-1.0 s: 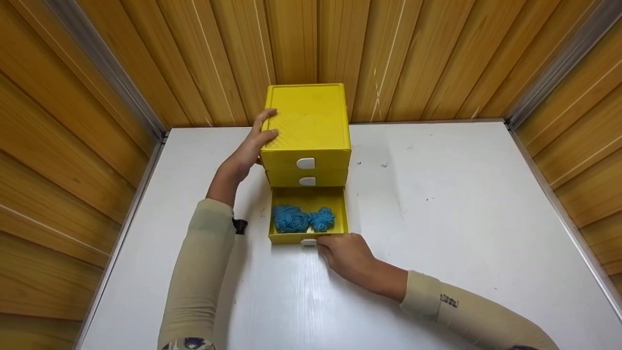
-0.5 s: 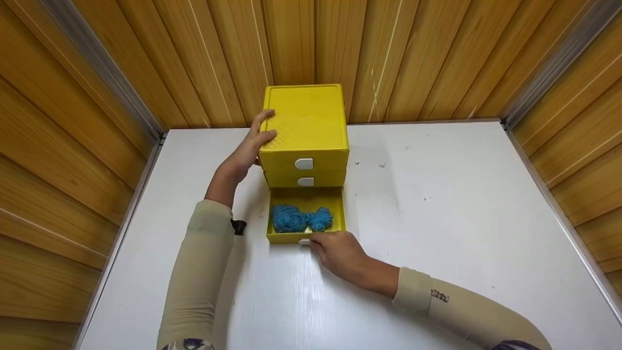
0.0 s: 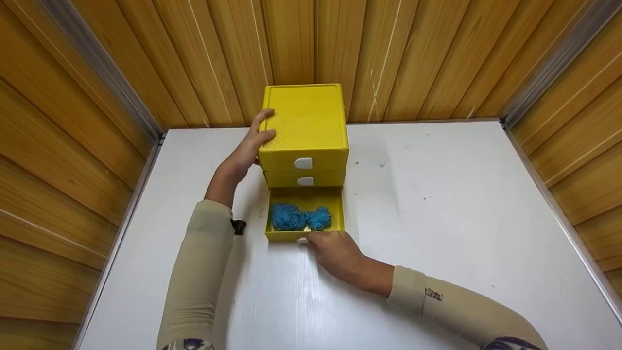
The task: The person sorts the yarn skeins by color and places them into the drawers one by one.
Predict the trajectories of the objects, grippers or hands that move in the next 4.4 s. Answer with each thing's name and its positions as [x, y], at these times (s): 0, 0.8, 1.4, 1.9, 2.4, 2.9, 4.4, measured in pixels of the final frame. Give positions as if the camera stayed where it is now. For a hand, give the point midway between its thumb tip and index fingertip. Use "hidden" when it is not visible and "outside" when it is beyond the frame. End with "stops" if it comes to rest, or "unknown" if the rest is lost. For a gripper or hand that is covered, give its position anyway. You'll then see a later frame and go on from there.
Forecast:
yellow plastic drawer with white handle: [305, 219] [307, 217] [307, 215] [307, 213] [307, 210] [307, 206] [304, 193]
right hand: [310, 244] [311, 241] [313, 237] [314, 235] [316, 230] [314, 223] [319, 200]

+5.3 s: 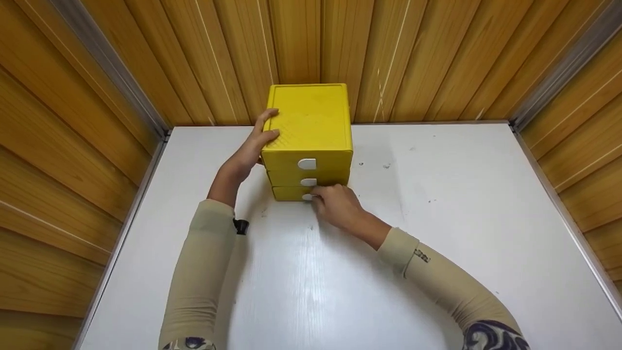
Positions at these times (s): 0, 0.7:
right hand: [317, 201] [353, 213]

